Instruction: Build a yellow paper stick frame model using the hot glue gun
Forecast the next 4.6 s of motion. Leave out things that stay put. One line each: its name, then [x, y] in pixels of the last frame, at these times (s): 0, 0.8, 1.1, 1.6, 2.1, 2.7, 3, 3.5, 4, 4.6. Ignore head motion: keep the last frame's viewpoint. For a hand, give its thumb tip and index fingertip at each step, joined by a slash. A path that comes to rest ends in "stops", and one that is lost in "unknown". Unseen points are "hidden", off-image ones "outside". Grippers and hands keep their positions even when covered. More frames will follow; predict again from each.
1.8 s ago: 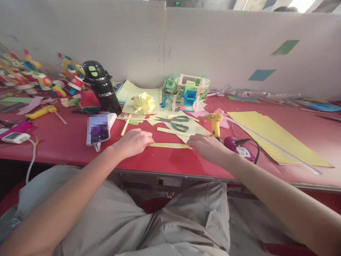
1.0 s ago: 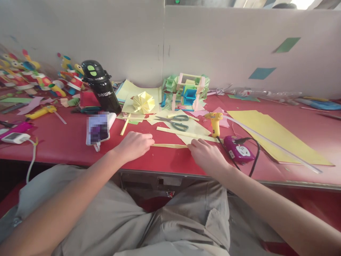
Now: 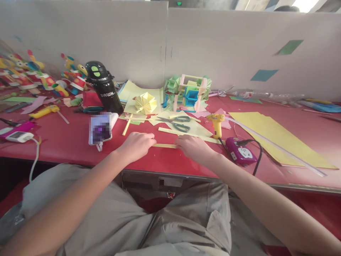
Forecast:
left hand: [148, 142]/[151, 146] [150, 144]/[153, 148] [148, 144]/[152, 148] [158, 157]/[161, 146] [167, 163]/[165, 146] [161, 163]/[161, 146] [158, 161]/[159, 145] [157, 162]/[159, 146] [158, 162]/[159, 146] [153, 148]/[156, 148]
right hand: [180, 145]/[178, 147] [197, 149]/[189, 149] [200, 153]/[190, 150] [189, 155]/[185, 148] [183, 158]/[178, 147] [192, 157]/[190, 144] [195, 158]/[193, 144] [201, 156]/[199, 145] [203, 157]/[201, 149] [204, 145]/[200, 148]

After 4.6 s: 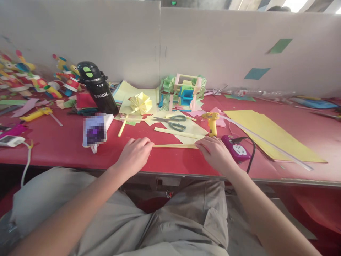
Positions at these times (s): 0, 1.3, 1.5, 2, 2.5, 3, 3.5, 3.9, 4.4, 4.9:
folded yellow paper strip: [168, 146] [167, 150] [168, 151] [167, 151] [165, 149] [164, 147] [164, 148] [163, 148] [162, 139] [152, 136]
left hand: [148, 148]/[152, 148] [144, 149]/[148, 153] [147, 154]/[152, 150] [164, 166]/[165, 150] [149, 147]/[155, 148] [147, 145]/[151, 149] [133, 136]/[138, 136] [131, 144]/[132, 146] [134, 138]/[132, 134] [141, 136]/[138, 131]
right hand: [200, 144]/[195, 147] [207, 156]/[195, 155] [205, 160]/[196, 157] [181, 163]/[178, 152] [181, 147]/[175, 149] [181, 147]/[171, 149] [181, 148]/[170, 148] [173, 147]/[170, 148] [175, 139]/[173, 140] [155, 136]/[159, 141]

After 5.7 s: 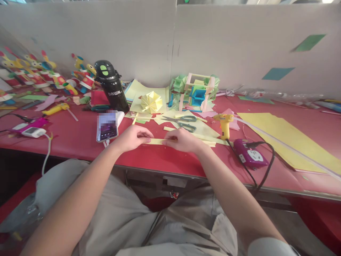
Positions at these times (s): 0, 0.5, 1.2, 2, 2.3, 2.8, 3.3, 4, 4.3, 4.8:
folded yellow paper strip: [160, 142] [161, 143] [170, 141] [175, 137] [177, 139] [178, 143] [178, 137] [152, 89] [162, 92] [157, 80]
gray-green scissors: [181, 122] [181, 122] [181, 122] [181, 122] [181, 122] [179, 123] [183, 121] [189, 111] [186, 113] [183, 118]
left hand: [153, 141]/[153, 139] [151, 140]/[150, 142] [148, 140]/[141, 145] [148, 125]/[148, 127] [162, 121]/[163, 131] [170, 147]/[167, 144] [158, 138]/[165, 139] [157, 105]/[154, 105] [169, 103]/[164, 102] [169, 104]/[165, 101]
right hand: [163, 142]/[165, 145] [163, 144]/[167, 147] [175, 142]/[181, 145] [185, 134]/[188, 139] [187, 119]/[183, 120] [184, 125]/[185, 120] [187, 124]/[192, 122] [180, 116]/[187, 115] [177, 119]/[184, 117] [176, 117]/[184, 120]

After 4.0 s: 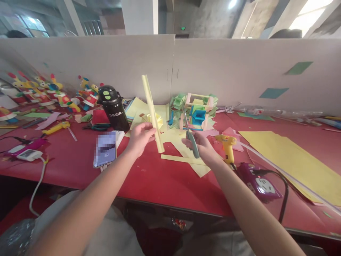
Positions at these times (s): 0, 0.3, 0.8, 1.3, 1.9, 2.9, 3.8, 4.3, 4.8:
folded yellow paper strip: [152, 114] [162, 116] [158, 106] [140, 94] [142, 95] [143, 96] [149, 96] [151, 99] [154, 100]
gray-green scissors: [190, 135] [187, 137] [185, 141] [179, 145] stops
left hand: [158, 128]/[154, 127] [170, 126]/[165, 124] [170, 128]/[166, 123] [159, 119]/[152, 113] [160, 120]/[154, 114] [160, 121]/[155, 114] [165, 125]/[161, 119] [166, 126]/[161, 119] [167, 128]/[163, 121]
right hand: [181, 141]/[188, 139] [178, 145]/[185, 140] [177, 142]/[185, 143] [173, 150]/[180, 152] stops

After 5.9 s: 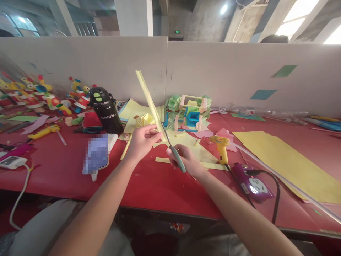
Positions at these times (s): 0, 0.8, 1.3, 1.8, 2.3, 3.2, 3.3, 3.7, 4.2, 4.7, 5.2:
folded yellow paper strip: [151, 104] [153, 105] [154, 106] [156, 108] [159, 109] [162, 112] [161, 112] [164, 115] stops
left hand: [163, 133]/[160, 126] [165, 135]/[162, 130] [166, 136]/[163, 132] [168, 139]/[163, 135] [169, 141]/[165, 136] [172, 146]/[168, 142] [172, 146]/[168, 142] [175, 149]/[170, 146] [175, 150]/[170, 147] stops
right hand: [166, 151]/[174, 155] [166, 149]/[174, 155] [166, 150]/[175, 155] [167, 149]/[175, 154] [167, 148]/[175, 154] [169, 147]/[175, 153] stops

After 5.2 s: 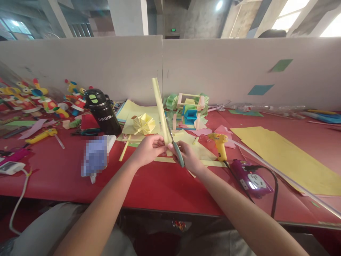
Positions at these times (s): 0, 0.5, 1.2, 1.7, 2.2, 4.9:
folded yellow paper strip: [162, 114] [161, 114] [167, 145] [169, 155] [181, 169] [186, 169]
gray-green scissors: [174, 142] [178, 140] [176, 156] stops
smartphone: [94, 156] [94, 156] [94, 156] [94, 156] [94, 156] [113, 146]
left hand: [173, 149]/[169, 148] [159, 141]/[159, 140] [147, 159]/[146, 163] [160, 168]/[152, 172] [155, 175]/[149, 179] [111, 134]/[114, 134]
right hand: [168, 145]/[175, 150] [176, 146]/[185, 145] [179, 141]/[176, 141] [176, 145]/[177, 156] [205, 162]/[209, 168] [112, 168]/[115, 146]

